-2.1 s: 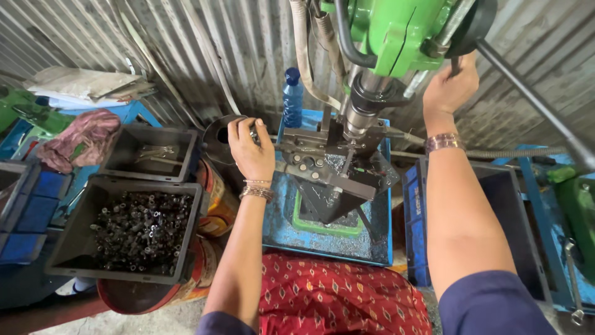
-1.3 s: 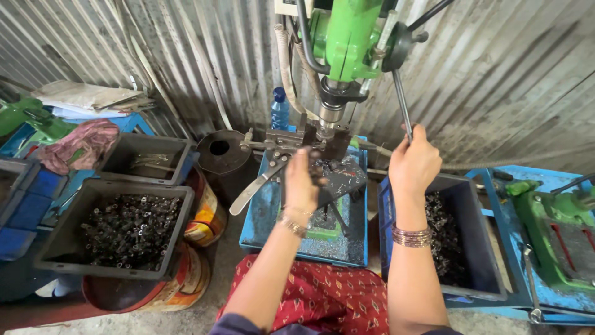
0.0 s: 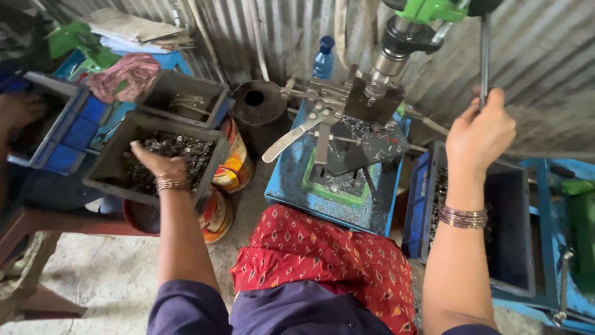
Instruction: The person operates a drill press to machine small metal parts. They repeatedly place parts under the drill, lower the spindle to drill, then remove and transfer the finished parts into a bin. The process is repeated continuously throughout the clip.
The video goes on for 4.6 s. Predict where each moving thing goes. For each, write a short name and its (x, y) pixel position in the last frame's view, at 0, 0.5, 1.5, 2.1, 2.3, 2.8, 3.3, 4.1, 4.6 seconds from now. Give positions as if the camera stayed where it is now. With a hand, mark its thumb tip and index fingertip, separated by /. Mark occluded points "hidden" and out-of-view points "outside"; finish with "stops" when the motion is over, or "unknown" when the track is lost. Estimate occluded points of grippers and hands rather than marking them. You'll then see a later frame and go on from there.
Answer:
drill press feed handle: (485, 58) (496, 62) (498, 64) (493, 62) (495, 63) (484, 61) (478, 49) stops
steel toggle clamp lever: (288, 140) (288, 140) (288, 140) (288, 140) (288, 140) (300, 108) (300, 99) stops
small dark metal part: hidden hidden (377, 130) (373, 102) stops
left hand: (129, 133)/(141, 129) (366, 171)/(368, 156) (390, 119)/(398, 125) (375, 102)/(370, 103) (395, 132)/(387, 118) (321, 97)/(316, 63) (323, 92)/(322, 65) stops
right hand: (482, 102)/(479, 92) (491, 105)/(492, 96) (495, 107)/(495, 99) (489, 106)/(490, 97) (491, 107)/(492, 97) (480, 100)/(482, 89) (474, 70)/(483, 57) (475, 63)/(484, 50) (475, 61)/(482, 48)

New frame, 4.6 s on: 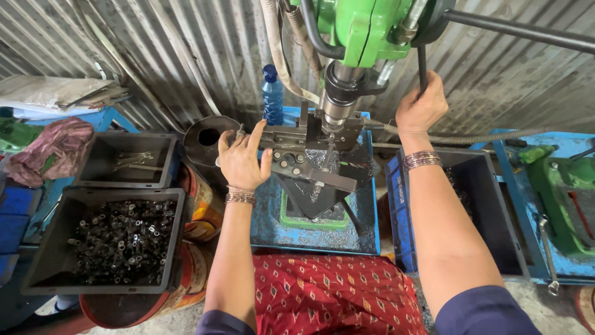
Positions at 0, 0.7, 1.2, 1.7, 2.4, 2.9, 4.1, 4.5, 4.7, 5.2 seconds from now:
drill press feed handle: (422, 69) (421, 67) (421, 66) (419, 66) (419, 61) (417, 54) (438, 83) (459, 88) (430, 102) (430, 102)
steel toggle clamp lever: (249, 160) (249, 160) (250, 158) (249, 157) (249, 156) (250, 156) (254, 207) stops
small dark metal part: (331, 139) (331, 139) (331, 139) (331, 139) (331, 139) (331, 139) (177, 211) hidden hidden hidden
left hand: (272, 146)/(262, 119) (272, 145)/(264, 118) (273, 146)/(265, 118) (272, 145)/(265, 118) (271, 143)/(263, 117) (275, 144)/(265, 119) (153, 214)/(166, 210) (152, 268)/(152, 259) (212, 280)/(204, 269) (237, 282)/(232, 273)
right hand: (421, 83)/(426, 71) (421, 77)/(426, 67) (422, 75)/(426, 65) (422, 74)/(428, 62) (422, 65)/(425, 54) (423, 48)/(428, 35) (461, 148)/(460, 137) (487, 150)/(498, 128) unknown

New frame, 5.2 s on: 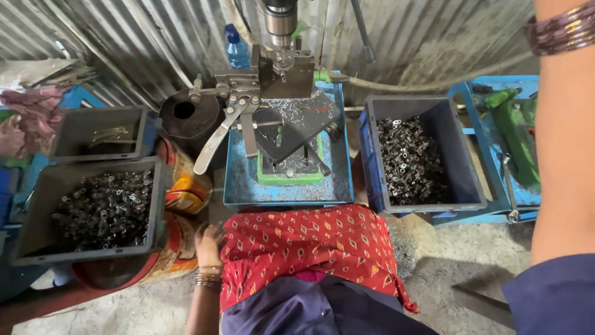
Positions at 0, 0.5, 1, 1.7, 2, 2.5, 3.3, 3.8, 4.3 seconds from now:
left hand: (210, 219)/(206, 214) (293, 148)/(264, 135) (250, 124)/(231, 120) (241, 115)/(234, 123) (245, 112)/(237, 115) (245, 122)/(236, 121) (278, 160)/(262, 152) (303, 187)/(295, 174) (251, 124)/(230, 123)

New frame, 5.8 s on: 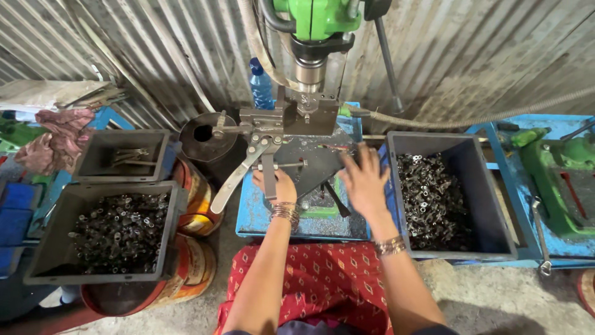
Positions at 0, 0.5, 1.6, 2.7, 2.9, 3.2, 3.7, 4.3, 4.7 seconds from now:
left hand: (272, 164)/(257, 163) (277, 161)/(255, 158) (289, 152)/(284, 167) (285, 156)/(283, 173) (285, 156)/(281, 173) (285, 156)/(283, 169) (285, 156)/(277, 166) (284, 157)/(281, 172) (282, 160)/(280, 175)
right hand: (337, 169)/(345, 149) (353, 141)/(362, 126) (408, 176)/(434, 154) (406, 184)/(423, 168) (407, 186)/(425, 171) (405, 186)/(425, 171) (406, 186)/(427, 172) (403, 187)/(422, 172) (403, 189)/(422, 176)

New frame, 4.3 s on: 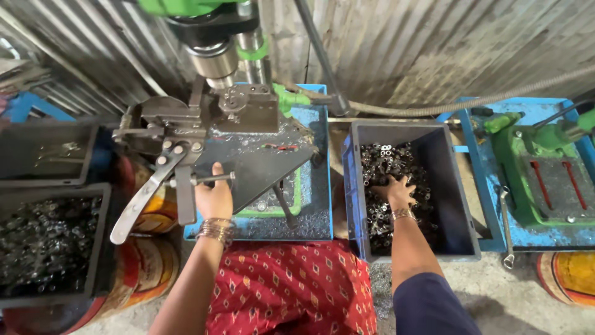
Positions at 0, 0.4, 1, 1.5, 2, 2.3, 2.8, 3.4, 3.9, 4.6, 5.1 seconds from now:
handful of small metal parts: hidden hidden (390, 186) (397, 188) (373, 176) (274, 145) (252, 138) (252, 148) stops
left hand: (218, 161)/(219, 177) (218, 164)/(219, 180) (217, 161)/(211, 171) (218, 152)/(183, 162) (214, 165)/(181, 165) (218, 165)/(202, 147) (224, 169)/(205, 146) (231, 157)/(218, 156) (227, 158)/(208, 152) (216, 159)/(202, 154) (216, 160)/(203, 155)
right hand: (364, 187)/(385, 169) (364, 189)/(385, 173) (366, 187)/(385, 176) (377, 177)/(394, 174) (357, 174)/(367, 165) (243, 162)/(249, 147) (210, 158)/(229, 129) (378, 196)/(393, 188) (359, 229)/(378, 193) (359, 226)/(383, 188) (357, 232)/(379, 190)

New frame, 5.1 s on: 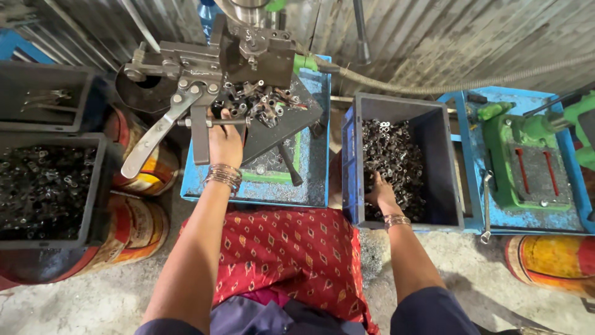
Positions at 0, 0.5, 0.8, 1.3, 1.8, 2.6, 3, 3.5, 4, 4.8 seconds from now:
handful of small metal parts: (374, 184) (372, 182) (373, 185) (394, 196) (317, 119) (253, 90) (253, 104) stops
left hand: (226, 107)/(211, 103) (226, 107)/(211, 102) (227, 106)/(213, 103) (227, 103)/(220, 109) (222, 110)/(219, 101) (227, 114)/(222, 102) (226, 117)/(219, 103) (222, 116)/(208, 102) (281, 240)/(277, 208) outside
right hand: (350, 193)/(373, 157) (348, 186)/(367, 158) (350, 186)/(358, 165) (391, 175)/(396, 172) (321, 112)/(331, 98) (243, 99)/(254, 73) (287, 85)/(293, 72) (313, 119)/(316, 122) (350, 212)/(342, 212) (356, 216)/(350, 214)

